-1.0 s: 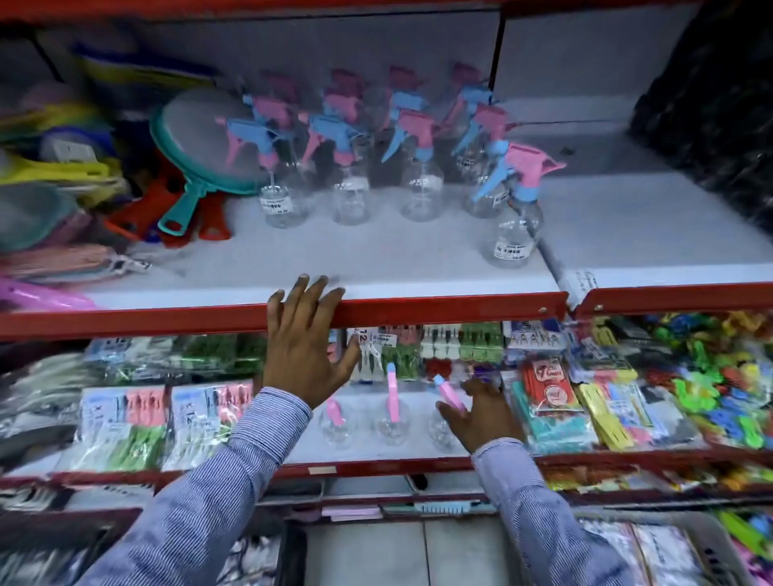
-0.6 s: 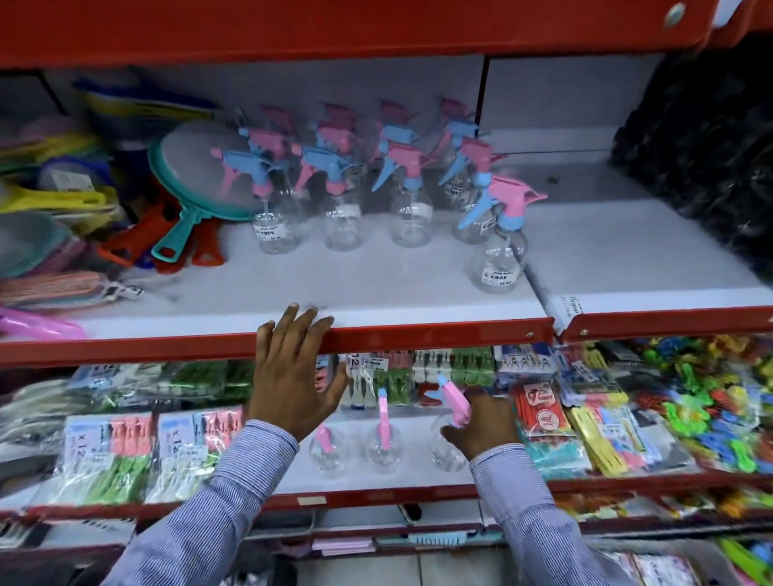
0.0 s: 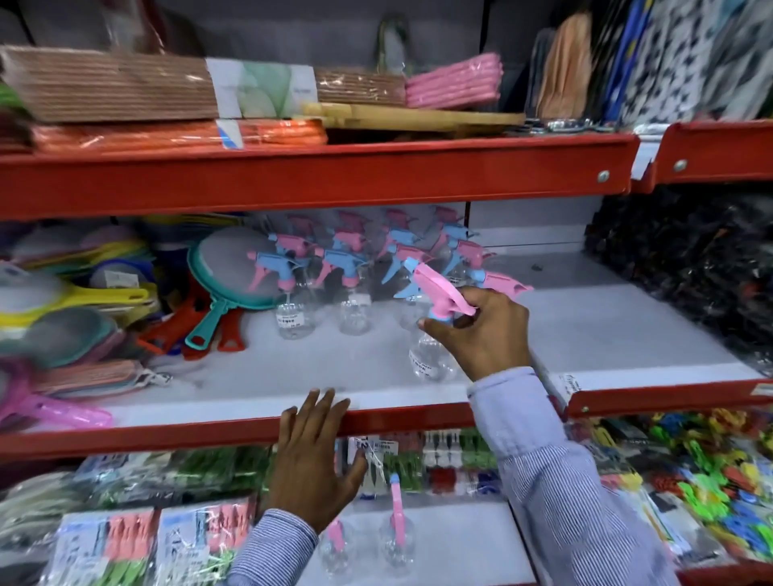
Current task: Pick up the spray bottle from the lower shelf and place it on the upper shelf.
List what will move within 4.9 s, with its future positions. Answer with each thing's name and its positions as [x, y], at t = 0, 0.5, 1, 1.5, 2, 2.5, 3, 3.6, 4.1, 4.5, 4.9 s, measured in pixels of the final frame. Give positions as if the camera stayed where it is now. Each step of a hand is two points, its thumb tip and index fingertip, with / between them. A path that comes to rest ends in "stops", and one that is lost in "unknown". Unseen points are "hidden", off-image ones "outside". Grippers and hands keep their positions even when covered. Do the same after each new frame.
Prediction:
clear spray bottle with pink head: [397, 527] [397, 527] [397, 527] [391, 523] [368, 475] [335, 337] [330, 339] [342, 337] stops
clear spray bottle with pink head: [336, 546] [336, 546] [336, 546] [336, 546] [336, 546] [336, 546] [336, 546] [336, 546] [336, 546] [328, 531] [274, 441]
left hand: [361, 457]/[348, 405] [360, 454]/[348, 406] [336, 454]/[322, 403] [290, 456]/[256, 411] [281, 456]/[258, 411] [276, 461]/[261, 420] [277, 459]/[262, 420] [274, 457]/[262, 419] [222, 458]/[215, 415] [217, 465]/[212, 419] [215, 466]/[215, 422]
right hand: [421, 320]/[439, 309] [411, 323]/[460, 277] [432, 370]/[452, 345] [372, 526]/[393, 515] [372, 477]/[378, 451] [332, 323]/[350, 300] [315, 325]/[341, 309] [337, 323]/[370, 286] [368, 455]/[380, 443] [314, 542]/[324, 529] [257, 448]/[285, 432]

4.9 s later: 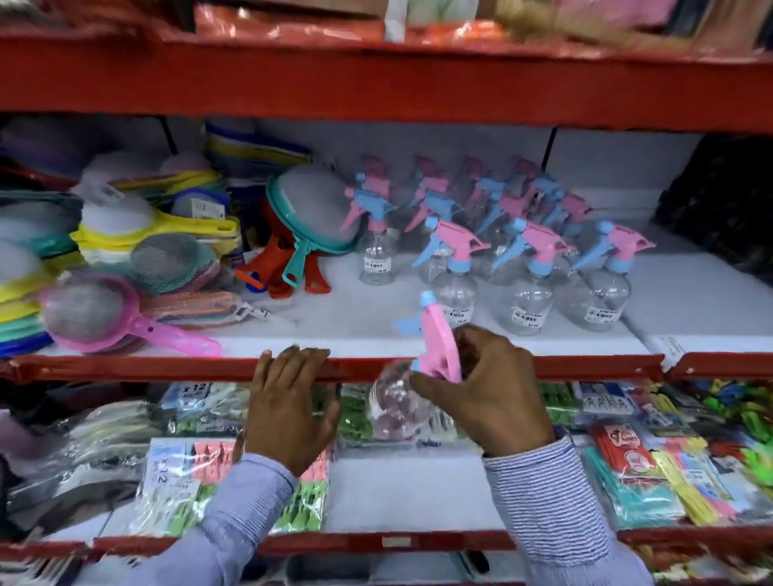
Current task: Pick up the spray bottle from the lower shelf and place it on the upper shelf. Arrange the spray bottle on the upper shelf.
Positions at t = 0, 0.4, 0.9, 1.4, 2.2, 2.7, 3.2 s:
clear spray bottle with pink head: [417, 377] [381, 286] stops
left hand: [331, 401]/[325, 359] [331, 405]/[327, 361] [334, 399]/[327, 358] [371, 329]/[346, 296] [383, 320]/[373, 302] [455, 318]/[444, 294] [461, 315]/[441, 292]
right hand: [411, 381]/[439, 368] [370, 281]/[388, 274] [374, 276]/[399, 235] [395, 324]/[411, 298] [453, 338]/[459, 325] [471, 318]/[479, 293] [488, 321]/[495, 297]

